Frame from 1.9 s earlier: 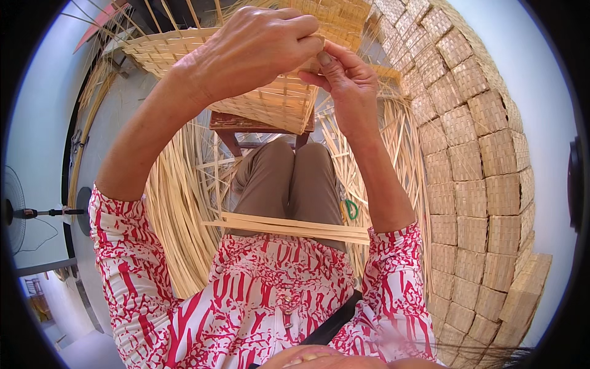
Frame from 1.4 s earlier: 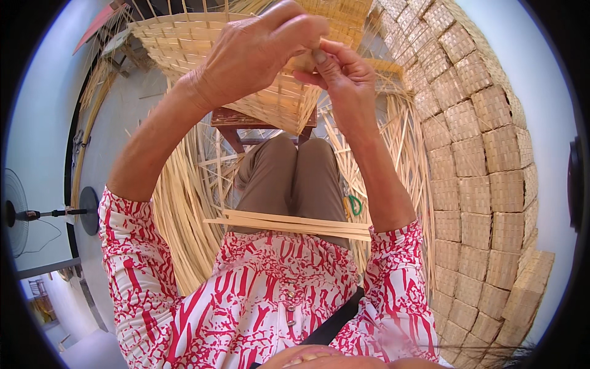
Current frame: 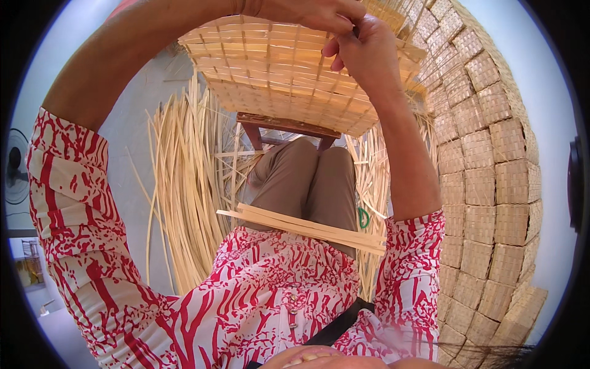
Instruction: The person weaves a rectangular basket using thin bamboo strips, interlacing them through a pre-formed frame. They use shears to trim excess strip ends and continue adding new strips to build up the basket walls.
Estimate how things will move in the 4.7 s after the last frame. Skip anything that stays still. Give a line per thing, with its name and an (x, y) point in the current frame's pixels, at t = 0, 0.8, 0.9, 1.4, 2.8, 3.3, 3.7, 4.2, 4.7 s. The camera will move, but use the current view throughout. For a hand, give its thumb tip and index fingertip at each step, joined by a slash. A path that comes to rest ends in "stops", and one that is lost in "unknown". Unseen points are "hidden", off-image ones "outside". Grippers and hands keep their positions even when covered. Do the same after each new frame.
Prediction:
partly woven rectangular bamboo basket: (300, 60) (292, 58) (291, 59) (283, 53) (275, 53) (290, 50) (288, 51) (286, 53) (287, 56)
left hand: (331, 26)/(328, 18) (278, 49)/(281, 39) (269, 50)/(269, 48) (261, 50)/(261, 49) (277, 34)/(274, 29) (270, 39)/(268, 33) (285, 15)/(279, 20) (285, 15)/(278, 18) (282, 21)/(272, 29)
right hand: (339, 27)/(326, 25) (347, 26)/(338, 26) (349, 27)/(342, 22) (292, 31)/(290, 27) (308, 41)/(306, 37) (318, 41)/(319, 35) (317, 36)/(320, 34) (311, 36)/(317, 32) (317, 40)/(318, 36)

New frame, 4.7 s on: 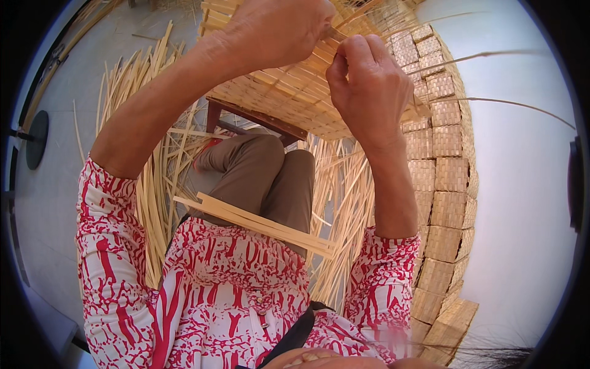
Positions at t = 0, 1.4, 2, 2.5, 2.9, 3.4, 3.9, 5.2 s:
partly woven rectangular bamboo basket: (306, 60) (309, 61) (312, 59) (316, 55) (317, 69) (304, 56) (316, 63) (338, 64)
left hand: (318, 25)/(303, 27) (321, 21)/(310, 21) (319, 30)/(319, 23) (329, 24)/(329, 29) (326, 28)/(330, 37) (317, 11)/(316, 21) (330, 36)/(343, 29) (369, 61)/(369, 57)
right hand: (341, 56)/(345, 54) (347, 45)/(351, 52) (355, 45)/(358, 47) (350, 22)/(352, 8) (349, 37)/(355, 26) (364, 59)/(365, 41) (355, 79)/(348, 72) (322, 143)/(318, 132)

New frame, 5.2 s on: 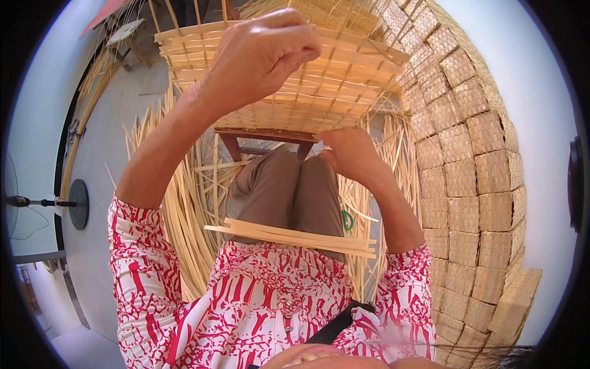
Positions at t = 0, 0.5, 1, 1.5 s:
partly woven rectangular bamboo basket: (288, 66) (283, 70) (281, 77) (279, 75)
left hand: (314, 50)/(313, 46) (289, 49)/(285, 45) (276, 55)/(282, 49) (266, 46)/(257, 27)
right hand: (326, 142)/(319, 133) (342, 47)/(348, 41) (337, 54)/(343, 51) (338, 57)/(345, 53)

